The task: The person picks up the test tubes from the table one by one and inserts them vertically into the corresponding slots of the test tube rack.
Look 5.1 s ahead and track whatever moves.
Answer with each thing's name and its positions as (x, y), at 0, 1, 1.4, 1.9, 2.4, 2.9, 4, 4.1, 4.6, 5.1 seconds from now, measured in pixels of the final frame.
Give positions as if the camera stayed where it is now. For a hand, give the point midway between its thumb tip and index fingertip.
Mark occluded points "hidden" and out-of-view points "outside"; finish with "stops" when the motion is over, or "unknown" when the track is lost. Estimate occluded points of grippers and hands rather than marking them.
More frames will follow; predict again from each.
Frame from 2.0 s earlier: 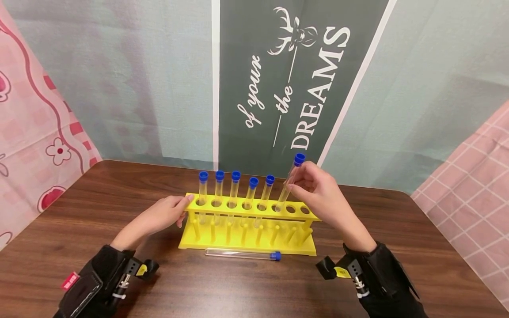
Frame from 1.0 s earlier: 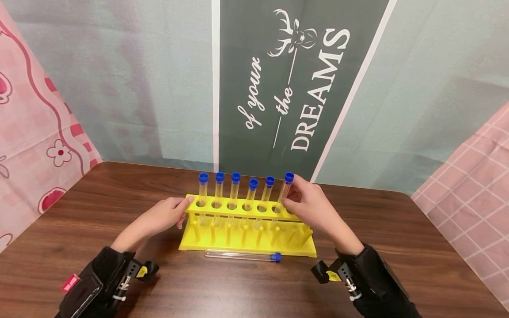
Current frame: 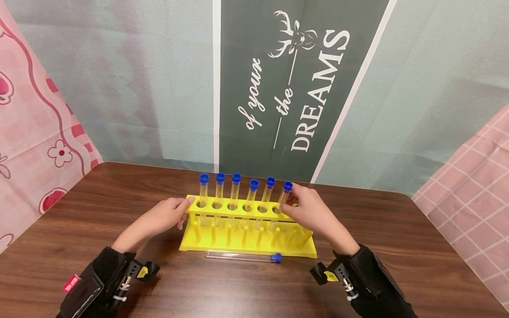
right hand: (287, 205) (289, 207) (294, 210) (292, 227) (284, 243) (275, 256) (271, 264) (272, 266) (275, 270) (277, 268)

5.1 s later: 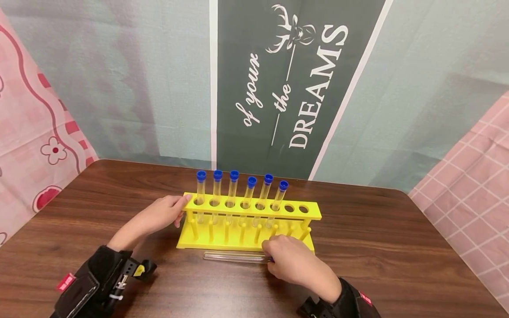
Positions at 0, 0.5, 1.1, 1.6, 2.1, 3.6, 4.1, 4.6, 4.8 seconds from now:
clear test tube with blue cap: (242, 257) (244, 257) (252, 255) (257, 250) (267, 243) (281, 244) (278, 243) (273, 241) (271, 240)
right hand: (275, 266) (279, 263) (281, 257) (283, 251) (285, 243) (294, 238) (289, 244) (281, 246) (278, 246)

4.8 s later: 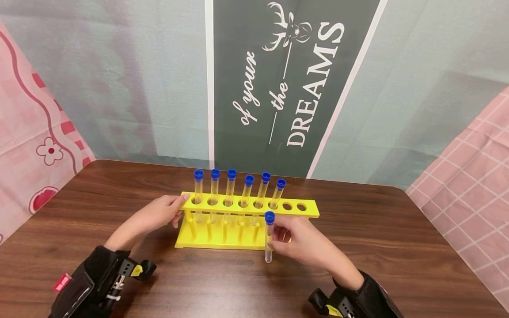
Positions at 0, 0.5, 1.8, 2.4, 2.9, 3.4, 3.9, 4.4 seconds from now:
clear test tube with blue cap: (269, 238) (271, 231) (305, 191) (305, 180) (300, 184) (295, 190) (291, 197) (289, 201)
right hand: (276, 245) (278, 238) (308, 196) (309, 184) (306, 184) (302, 191) (298, 200) (299, 204)

